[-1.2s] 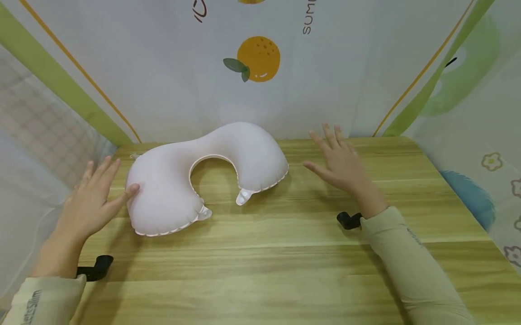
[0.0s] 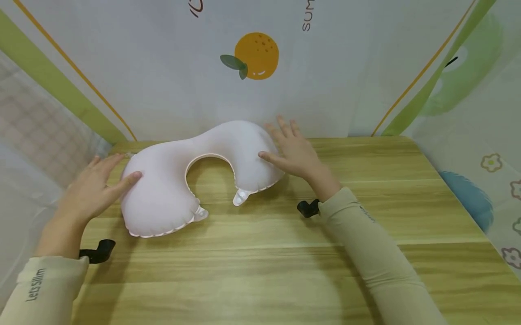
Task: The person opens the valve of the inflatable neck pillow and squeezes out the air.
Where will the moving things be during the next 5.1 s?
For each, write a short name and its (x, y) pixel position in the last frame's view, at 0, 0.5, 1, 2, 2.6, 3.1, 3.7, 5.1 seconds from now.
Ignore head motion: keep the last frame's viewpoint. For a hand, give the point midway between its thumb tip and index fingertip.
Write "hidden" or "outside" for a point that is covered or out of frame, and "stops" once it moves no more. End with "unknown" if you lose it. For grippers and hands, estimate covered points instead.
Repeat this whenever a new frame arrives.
pale pink inflatable neck pillow: (205, 145) (205, 145) (204, 146) (205, 146) (212, 147) (218, 148) (226, 150) (247, 152)
left hand: (127, 163) (130, 165) (130, 167) (131, 168) (138, 169) (145, 170) (153, 171) (175, 173)
right hand: (259, 138) (247, 140) unknown

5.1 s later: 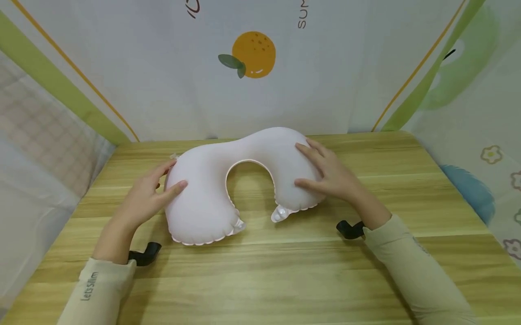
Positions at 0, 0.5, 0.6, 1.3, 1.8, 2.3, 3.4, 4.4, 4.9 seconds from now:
pale pink inflatable neck pillow: (246, 150) (253, 154) (256, 155) (269, 160) (275, 164) (278, 167) stops
left hand: (176, 171) (185, 173) (187, 173) (199, 177) (205, 179) (209, 183) (195, 181) (192, 168) (202, 162)
right hand: (292, 163) (302, 170) (306, 171) (322, 183) (333, 192) (338, 196) (340, 185) (291, 156) (265, 154)

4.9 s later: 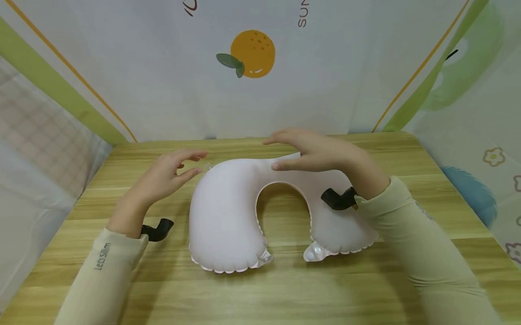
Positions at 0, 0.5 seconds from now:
right hand: (264, 156) (244, 155)

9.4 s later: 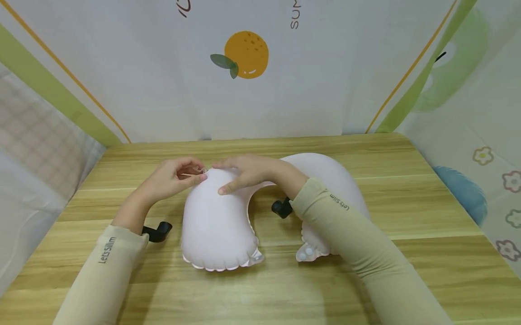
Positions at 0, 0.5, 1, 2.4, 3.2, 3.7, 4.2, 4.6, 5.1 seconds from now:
left hand: (201, 173) (202, 176) (204, 177) (208, 183) (204, 183) (192, 189) (202, 194) (205, 196) (205, 198)

